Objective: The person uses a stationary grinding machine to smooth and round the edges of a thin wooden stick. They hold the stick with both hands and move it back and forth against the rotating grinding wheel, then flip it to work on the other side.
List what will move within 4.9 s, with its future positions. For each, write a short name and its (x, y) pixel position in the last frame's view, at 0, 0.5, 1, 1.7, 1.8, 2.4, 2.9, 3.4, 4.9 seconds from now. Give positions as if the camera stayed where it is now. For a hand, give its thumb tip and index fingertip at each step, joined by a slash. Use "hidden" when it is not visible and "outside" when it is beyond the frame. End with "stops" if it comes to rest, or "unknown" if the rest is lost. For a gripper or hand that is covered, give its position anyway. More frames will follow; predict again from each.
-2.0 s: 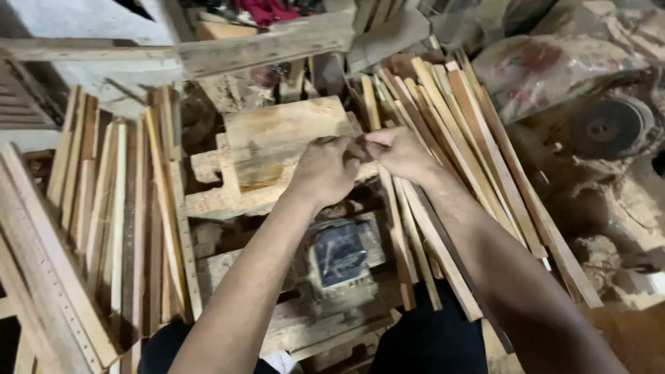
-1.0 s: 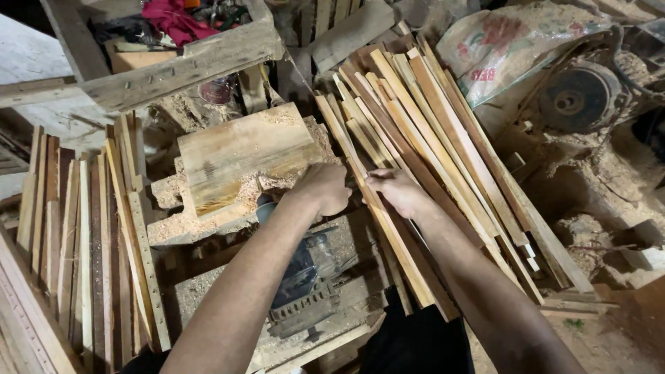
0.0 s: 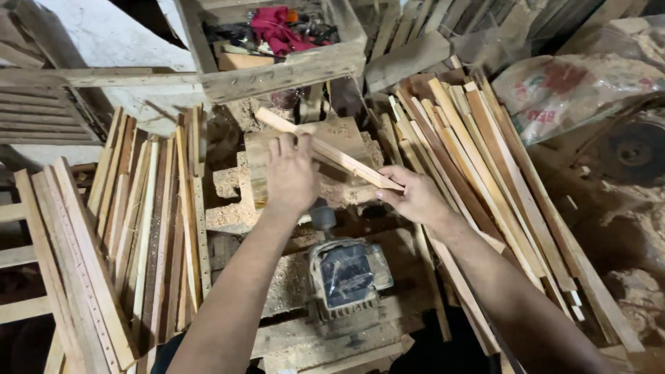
thin light wooden stick: (338, 158) (359, 158) (362, 153) (378, 152) (379, 152) (386, 150) (386, 150) (385, 151) (380, 152)
left hand: (316, 169)/(306, 143) (264, 178)/(259, 169) (284, 186)/(283, 173) (295, 181)/(295, 169) (295, 179)/(297, 169) (299, 179)/(298, 171) (300, 178)/(297, 172) (301, 179)/(298, 172) (294, 180)/(293, 172)
right hand: (375, 196)/(376, 173) (375, 170)/(365, 158) (328, 176)/(328, 158) (331, 172)/(330, 162) (332, 172)/(331, 161) (332, 173)/(336, 162) stops

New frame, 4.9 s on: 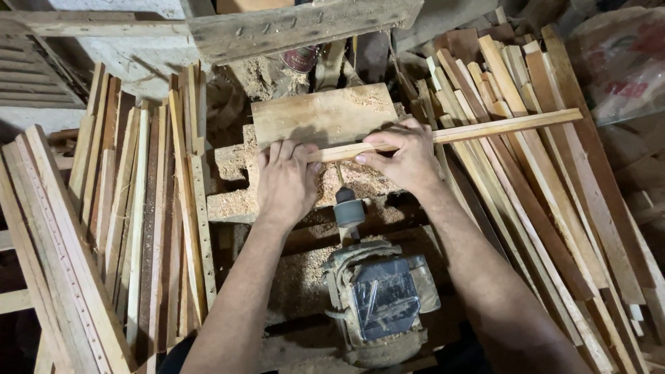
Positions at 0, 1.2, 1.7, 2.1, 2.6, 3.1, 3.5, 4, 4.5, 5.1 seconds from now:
thin light wooden stick: (431, 137) (422, 138) (422, 139) (420, 140) (418, 140) (412, 140) (410, 141) (406, 143) (400, 141) (398, 143)

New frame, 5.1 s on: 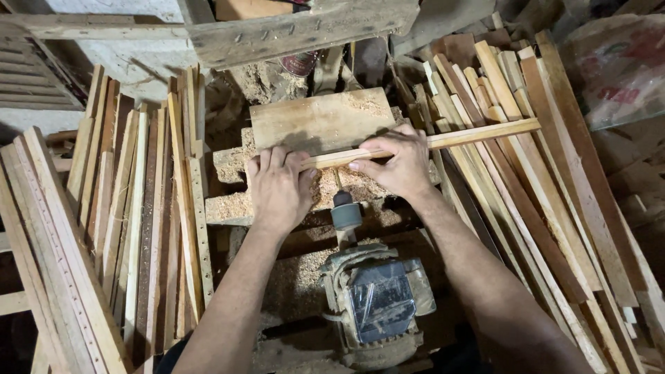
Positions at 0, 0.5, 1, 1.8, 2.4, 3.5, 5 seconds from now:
thin light wooden stick: (395, 148) (386, 146) (387, 148) (386, 149) (374, 150) (374, 153) (360, 155)

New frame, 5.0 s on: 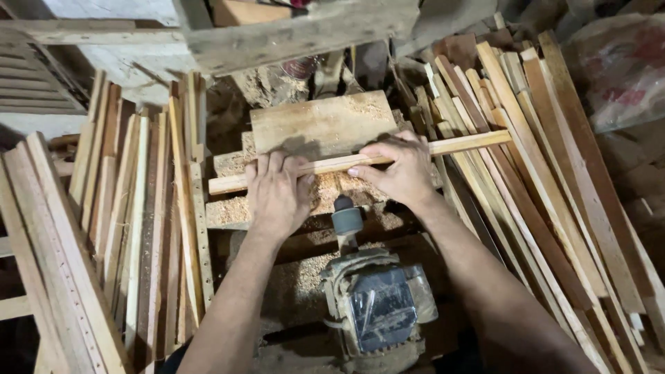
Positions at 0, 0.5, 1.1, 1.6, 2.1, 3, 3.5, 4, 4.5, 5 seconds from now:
thin light wooden stick: (361, 160) (346, 159) (344, 164) (328, 162) (328, 163) (314, 164) (312, 166) (312, 168) (301, 166) (298, 168)

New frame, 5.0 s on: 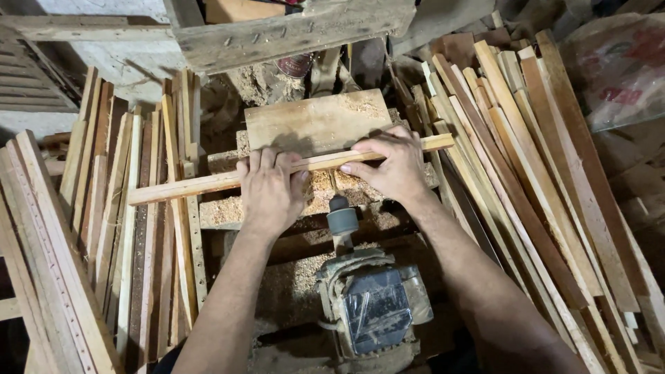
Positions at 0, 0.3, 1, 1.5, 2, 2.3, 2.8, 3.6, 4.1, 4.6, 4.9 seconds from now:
thin light wooden stick: (293, 166) (292, 168) (276, 167) (274, 170) (276, 171) (274, 173) (258, 172) (257, 177) (247, 174) (244, 177) (243, 180)

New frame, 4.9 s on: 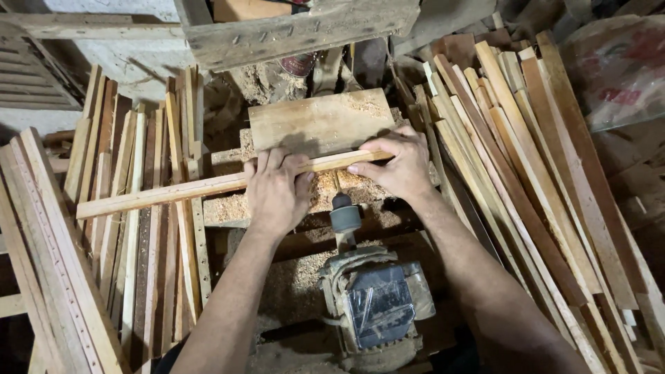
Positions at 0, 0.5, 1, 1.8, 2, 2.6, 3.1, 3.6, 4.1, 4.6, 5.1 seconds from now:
thin light wooden stick: (247, 179) (237, 177) (235, 180) (225, 178) (222, 180) (219, 183) (208, 182) (204, 184) (202, 187) (188, 185) (182, 188)
left hand: (309, 176)/(304, 165) (309, 175)/(302, 162) (306, 177)/(302, 166) (311, 176)/(302, 162) (308, 177)/(301, 164) (308, 178)/(301, 165) (296, 176)/(292, 163) (307, 175)/(303, 163) (308, 176)/(304, 166) (294, 174)/(292, 161) (308, 175)/(304, 162)
right hand: (355, 170)/(365, 151) (351, 168)/(357, 149) (348, 167)/(356, 150) (351, 168)/(357, 151) (349, 168)/(355, 150) (350, 167)/(355, 153) (349, 164)/(355, 145) (348, 167)/(353, 151) stops

